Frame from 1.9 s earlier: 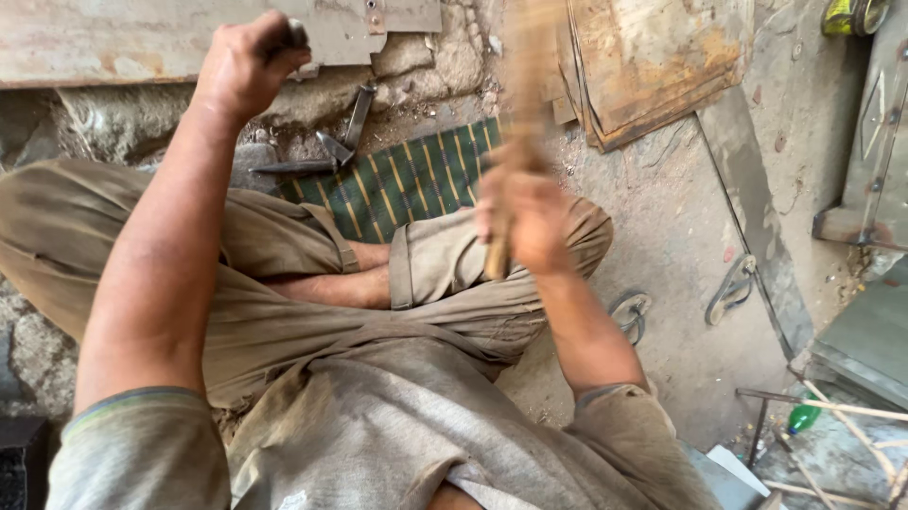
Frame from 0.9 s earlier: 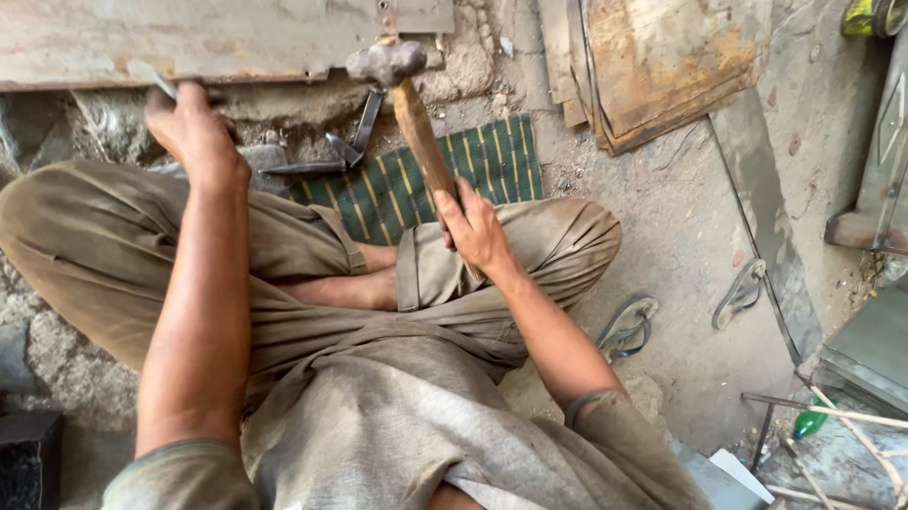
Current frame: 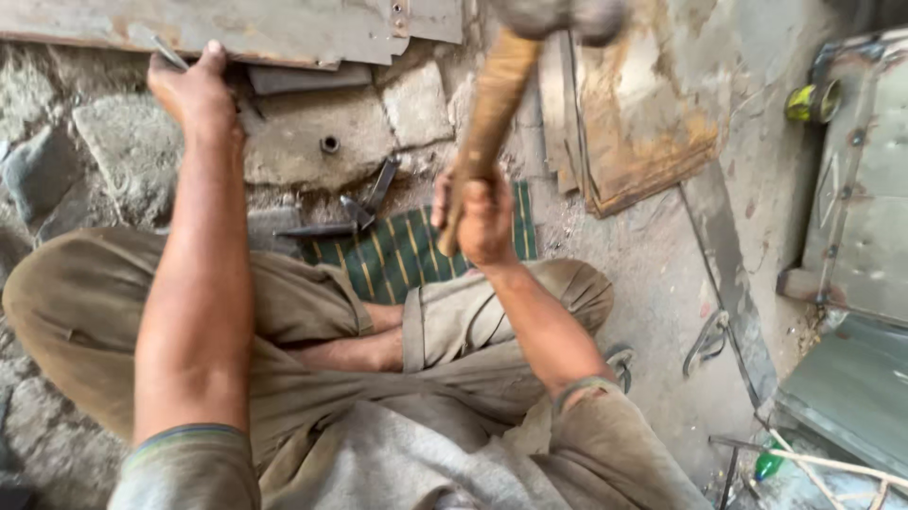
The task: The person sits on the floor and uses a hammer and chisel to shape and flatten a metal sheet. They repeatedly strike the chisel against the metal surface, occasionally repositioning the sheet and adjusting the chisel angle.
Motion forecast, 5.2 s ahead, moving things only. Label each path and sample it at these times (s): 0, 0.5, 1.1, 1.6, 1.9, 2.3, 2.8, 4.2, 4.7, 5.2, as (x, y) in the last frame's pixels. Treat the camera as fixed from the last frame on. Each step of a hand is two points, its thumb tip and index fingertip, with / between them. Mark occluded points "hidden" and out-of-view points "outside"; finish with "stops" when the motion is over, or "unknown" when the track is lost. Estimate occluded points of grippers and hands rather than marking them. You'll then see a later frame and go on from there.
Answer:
ball-peen hammer with wooden handle: (494, 102) (369, 126) (444, 204) (439, 210) (440, 207) (441, 205) (619, 170) (398, 121) (447, 202) (441, 206)
thin steel chisel (punch): (180, 62) (159, 65) (224, 136) (245, 140) (252, 147) (267, 98) (309, 97) (185, 94) (177, 143) (187, 188)
large rusty metal sheet: (234, 24) (228, 32) (230, 91) (231, 105) (233, 101) (208, 108) (208, 108) (220, 40) (253, 73) (215, 69)
left hand: (211, 49)/(172, 45) (196, 37)/(167, 25) (251, 113)/(236, 122) (274, 118)/(269, 132) (276, 136)/(274, 143) (261, 85)/(229, 56) (318, 109)/(310, 103) (201, 80)/(187, 86) (194, 108)/(202, 122) (120, 114)/(148, 118)
right hand: (483, 194)/(456, 176) (393, 164)/(393, 158) (456, 209)/(434, 233) (451, 208)/(431, 232) (452, 209)/(433, 234) (460, 227)/(437, 250) (573, 227)/(541, 216) (418, 180)/(411, 183) (457, 208)/(439, 236) (452, 206)/(438, 235)

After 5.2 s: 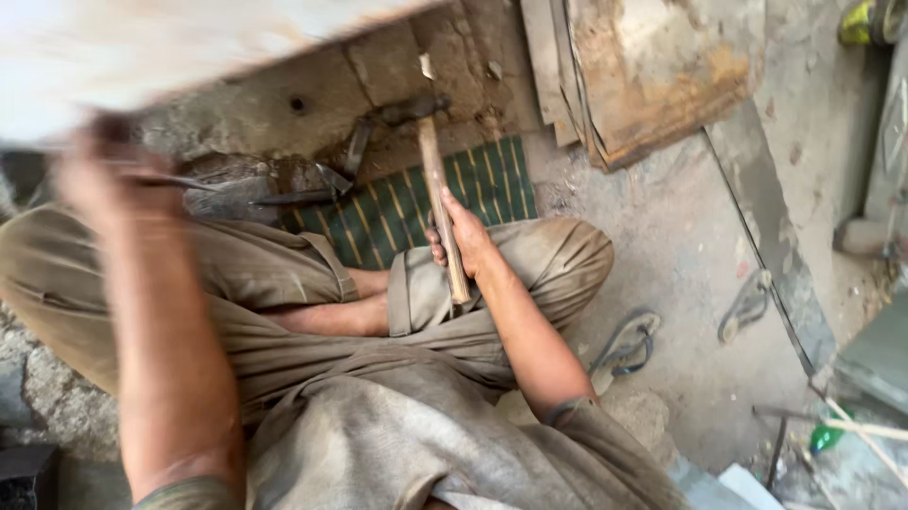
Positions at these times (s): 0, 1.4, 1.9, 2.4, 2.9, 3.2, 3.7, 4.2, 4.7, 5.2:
ball-peen hammer with wooden handle: (436, 184) (446, 161) (755, 261) (447, 140) (812, 97) (392, 87) (442, 189) (439, 180) (455, 183) (744, 231)
thin steel chisel (punch): (163, 180) (258, 53) (309, 58) (147, 146) (139, 59) (129, 44) (245, 96) (241, 100) (271, 73) (316, 64)
large rusty metal sheet: (170, 50) (244, 65) (244, 65) (239, 66) outside outside (301, 52) (303, 72) (311, 79) (311, 79)
left hand: (82, 105)/(113, 108) (236, 39)/(206, 15) (325, 71)/(321, 64) (172, 129)/(114, 125) (182, 52)/(144, 41) (170, 43)/(130, 33) (275, 86)/(269, 95) (269, 102)/(261, 105) (256, 65)/(202, 38) (328, 87)/(324, 78)
right hand: (448, 184)/(435, 216) (461, 201)/(443, 224) (551, 218)/(513, 185) (457, 186)/(446, 200) (642, 190)/(593, 138) (406, 119)/(408, 128) (455, 192)/(441, 223) (450, 187)/(434, 217) (469, 207)/(448, 232) (638, 275)/(588, 223)

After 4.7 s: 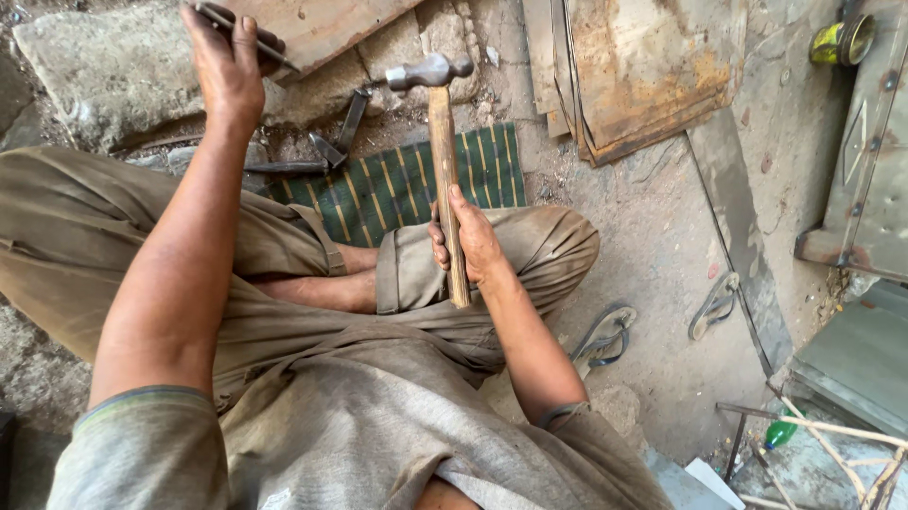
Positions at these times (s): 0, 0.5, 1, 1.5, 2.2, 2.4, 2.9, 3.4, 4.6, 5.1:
ball-peen hammer with wooden handle: (444, 163) (738, 202) (410, 117) (434, 110) (752, 123) (369, 55) (361, 79) (324, 67) hidden (457, 213)
thin steel chisel (punch): (253, 38) (302, 29) (306, 32) outside outside outside hidden hidden hidden (17, 116)
large rusty metal sheet: (312, 23) (312, 23) (312, 23) (312, 23) outside outside outside outside outside (119, 16)
left hand: (237, 28)/outside (315, 54)/(310, 45) (317, 52)/(315, 40) outside outside outside unknown
right hand: (457, 188)/(435, 213) (632, 247)/(584, 193) (433, 153)/(425, 167) (441, 165)/(429, 175) (525, 160)/(493, 134) (389, 109)/(398, 129) (388, 124)/(404, 132) (358, 114)/(374, 115) (487, 219)/(486, 198) (428, 23)/outside

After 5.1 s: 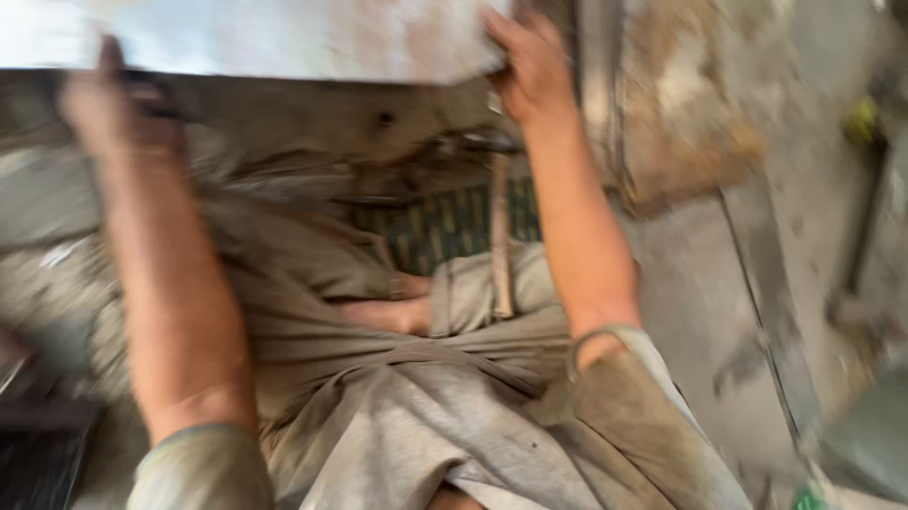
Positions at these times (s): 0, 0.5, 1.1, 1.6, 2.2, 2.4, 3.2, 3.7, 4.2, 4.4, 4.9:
ball-peen hammer with wooden handle: (499, 220) (499, 220) (499, 220) (490, 193) (771, 280) (479, 149) (873, 346) (497, 230) (498, 249) stops
thin steel chisel (punch): (149, 102) (171, 124) (225, 46) (346, 62) (379, 72) (357, 58) (275, 46) (161, 45) (139, 86) (224, 77) (269, 91)
large rusty metal sheet: (277, 34) (304, 45) (332, 54) (280, 51) (280, 51) (280, 51) (280, 3) outside outside (323, 27) (329, 54)
left hand: (106, 35)/(125, 52) (128, 40)/(150, 56) (222, 26)/(234, 23) (340, 50)/(320, 30) (389, 84)/(378, 78) (371, 63)/(363, 58) (309, 41)/(280, 49) (195, 40)/(197, 49) (99, 7)/(109, 13) (213, 54)/(208, 61) (297, 83)/(297, 93)
right hand: (495, 53)/(492, 23) (445, 68)/(448, 70) (432, 72)/(436, 77) (481, 199)/(471, 204) (538, 205)/(522, 182) (481, 185)/(473, 199) (607, 243)/(573, 195) (504, 242)/(489, 268) (483, 16)/(480, 23) (571, 47)/(569, 45) (540, 103)/(538, 110)

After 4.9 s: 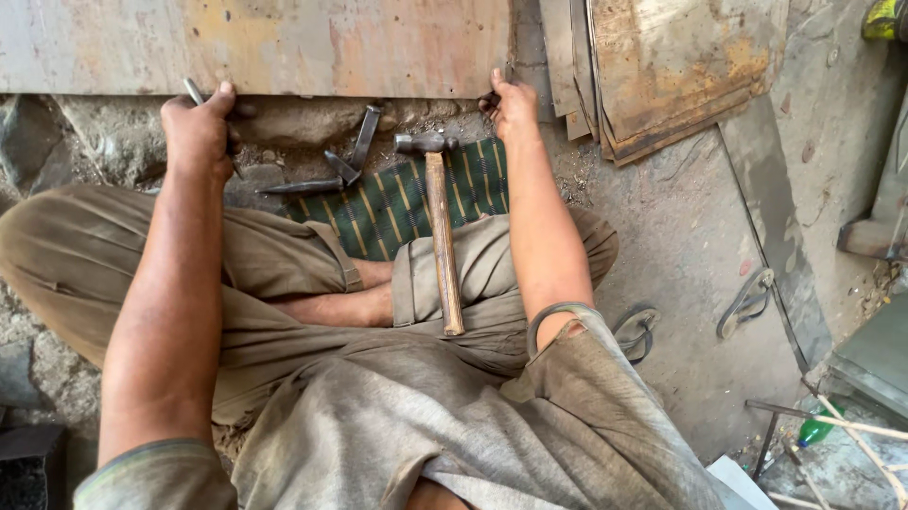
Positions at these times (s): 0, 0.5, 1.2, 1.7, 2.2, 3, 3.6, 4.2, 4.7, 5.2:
ball-peen hammer with wooden handle: (440, 220) (437, 212) (404, 152) (439, 127) (373, 107) (360, 231) (360, 231) (360, 231) (448, 180) (454, 178)
thin steel chisel (punch): (197, 96) (270, 44) (284, 35) (183, 72) (159, 42) outside (180, 121) (211, 100) (274, 62) (296, 58)
large rusty metal sheet: (255, 45) (252, 39) (252, 39) outside outside outside (288, 58) (305, 61) stops
left hand: (226, 83)/(229, 94) (266, 29)/(250, 19) (296, 43)/(287, 36) (215, 49)/(212, 59) (185, 28)/(183, 37) outside (198, 92)/(205, 102) (201, 86)/(193, 84) (280, 50)/(249, 32) (310, 63)/(296, 55)
right hand: (499, 67)/(499, 76) (421, 218)/(419, 222) (430, 182)/(429, 188) (472, 186)/(457, 181) (403, 145)/(411, 153) (451, 18)/(444, 30) (506, 79)/(503, 79) (413, 167)/(411, 166) (445, 237)/(440, 229) (469, 223)/(450, 228)

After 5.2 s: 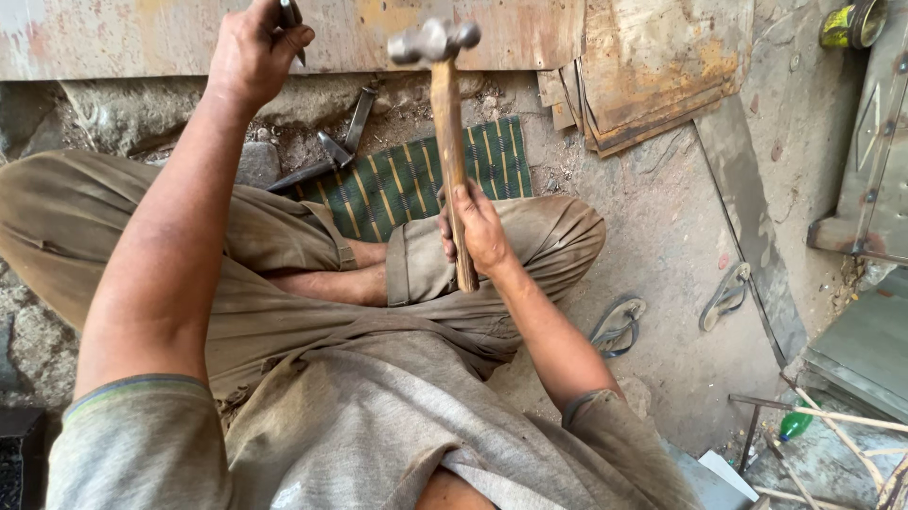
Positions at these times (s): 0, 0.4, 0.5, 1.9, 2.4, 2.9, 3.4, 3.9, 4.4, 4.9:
ball-peen hammer with wooden handle: (450, 142) (608, 109) (721, 202) (401, 75) (437, 173) (426, 162) (444, 166) (771, 259) (480, 115) (801, 94)
thin steel chisel (punch): (292, 24) (317, 47) (314, 46) (143, 22) (155, 86) (204, 113) (248, 38) (289, 35) (189, 103) (182, 60)
large rusty metal sheet: (312, 35) (312, 35) (312, 35) outside (286, 11) (278, 39) (282, 34) (282, 34) (282, 34) outside
left hand: (306, 30)/(292, 22) (329, 62)/(323, 53) (327, 59)/(321, 48) outside/(139, 12) (178, 67)/(174, 74) (227, 98)/(232, 107) (238, 23)/outside (301, 48)/(292, 43) (211, 75)/(210, 85) (201, 39)/(201, 50)
right hand: (464, 191)/(445, 199) (566, 200)/(527, 184) (631, 233)/(583, 199) (422, 132)/(414, 147) (454, 182)/(430, 212) (444, 171)/(420, 201) (464, 196)/(441, 222) (631, 237)/(583, 208) (483, 178)/(461, 189) (585, 177)/(532, 145)

